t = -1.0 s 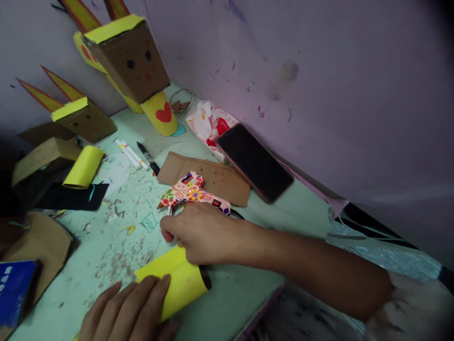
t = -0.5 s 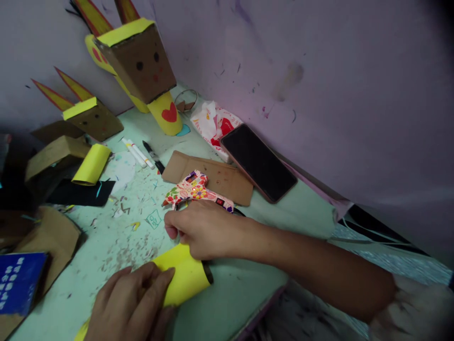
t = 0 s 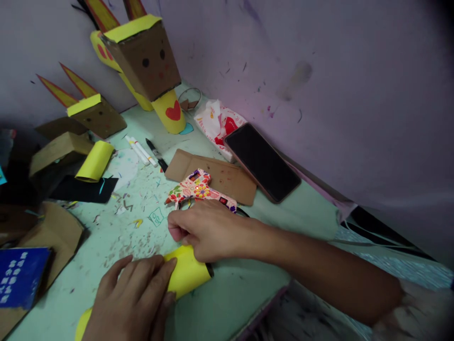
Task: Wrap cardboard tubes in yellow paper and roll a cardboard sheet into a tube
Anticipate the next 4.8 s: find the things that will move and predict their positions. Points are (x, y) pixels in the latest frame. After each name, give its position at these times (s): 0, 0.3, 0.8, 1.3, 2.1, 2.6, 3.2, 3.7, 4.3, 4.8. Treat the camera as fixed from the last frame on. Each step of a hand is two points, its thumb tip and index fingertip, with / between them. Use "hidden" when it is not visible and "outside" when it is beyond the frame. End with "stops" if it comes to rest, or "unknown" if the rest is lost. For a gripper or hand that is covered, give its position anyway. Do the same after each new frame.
cardboard tube wrapped in yellow paper: (165, 280) (164, 282) (155, 286) (128, 329) (160, 324) (112, 307) (120, 253) (95, 303) (110, 293) outside
left hand: (168, 291)/(180, 265) (168, 288)/(179, 263) (162, 293)/(173, 284) outside/(77, 322) outside/(156, 299) (107, 334)/(113, 293) outside/(72, 333) outside/(114, 296) outside/(129, 289) outside/(52, 310)
right hand: (192, 240)/(178, 241) (193, 241)/(179, 242) (216, 255)/(186, 219) (203, 251)/(170, 255) (206, 301)/(186, 317) (147, 284)/(150, 220) (139, 274)/(151, 230) outside/(128, 265) outside/(128, 330) outside/(121, 303)

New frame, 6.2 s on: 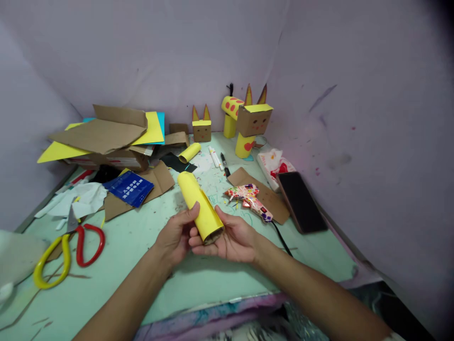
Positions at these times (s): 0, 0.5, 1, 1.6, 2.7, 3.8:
cardboard tube wrapped in yellow paper: (201, 208) (193, 205) (187, 203) (202, 211) (203, 212) (199, 226)
left hand: (205, 204)/(205, 219) (208, 211)/(206, 214) (203, 212)/(205, 207) (214, 226)/(210, 213) (216, 231)/(215, 224) (207, 231)/(206, 224)
right hand: (210, 203)/(192, 228) (214, 202)/(193, 229) (212, 216)/(205, 217) (212, 216)/(217, 213) (209, 227)/(216, 222) (200, 236)/(206, 208)

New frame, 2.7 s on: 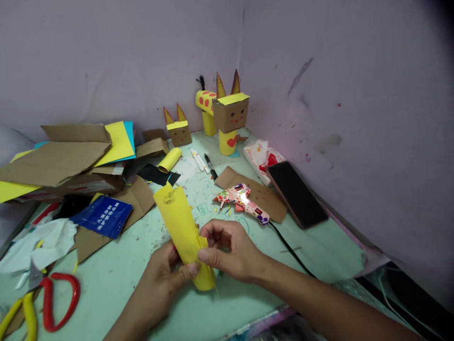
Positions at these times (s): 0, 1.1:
cardboard tube wrapped in yellow paper: (186, 237) (185, 254)
right hand: (191, 261)/(203, 245) (184, 272)/(187, 233)

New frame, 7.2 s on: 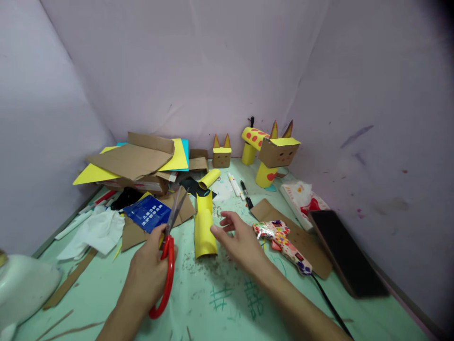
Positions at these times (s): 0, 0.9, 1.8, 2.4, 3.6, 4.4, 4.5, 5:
cardboard tube wrapped in yellow paper: (205, 227) (238, 213) (246, 205) (249, 205) (244, 210) stops
red and yellow scissors: (190, 248) (186, 251) (200, 261) (200, 260) hidden (198, 255) stops
right hand: (208, 230)/(213, 220) (245, 214)/(239, 204) (238, 225)/(235, 201) (238, 225)/(236, 206) (231, 234)/(230, 210) (231, 236)/(229, 208) (228, 238)/(225, 212) (230, 236)/(231, 208)

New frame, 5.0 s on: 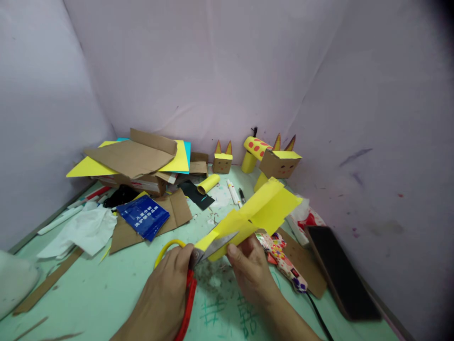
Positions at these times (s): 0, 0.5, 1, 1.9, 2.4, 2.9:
cardboard tube wrapped in yellow paper: (247, 222) (242, 226) (236, 229) (235, 228) (233, 228) (229, 230)
red and yellow scissors: (193, 262) (192, 260) (189, 257) stops
left hand: (185, 268)/(197, 247) (182, 272)/(195, 252) (181, 267)/(190, 249) (179, 264)/(188, 244) (180, 261)/(188, 245) (185, 266)/(195, 251)
right hand: (230, 246)/(231, 217) (223, 253)/(222, 230) (222, 254)/(219, 230) (223, 251)/(218, 230) (220, 250)/(218, 229) (218, 251)/(215, 232)

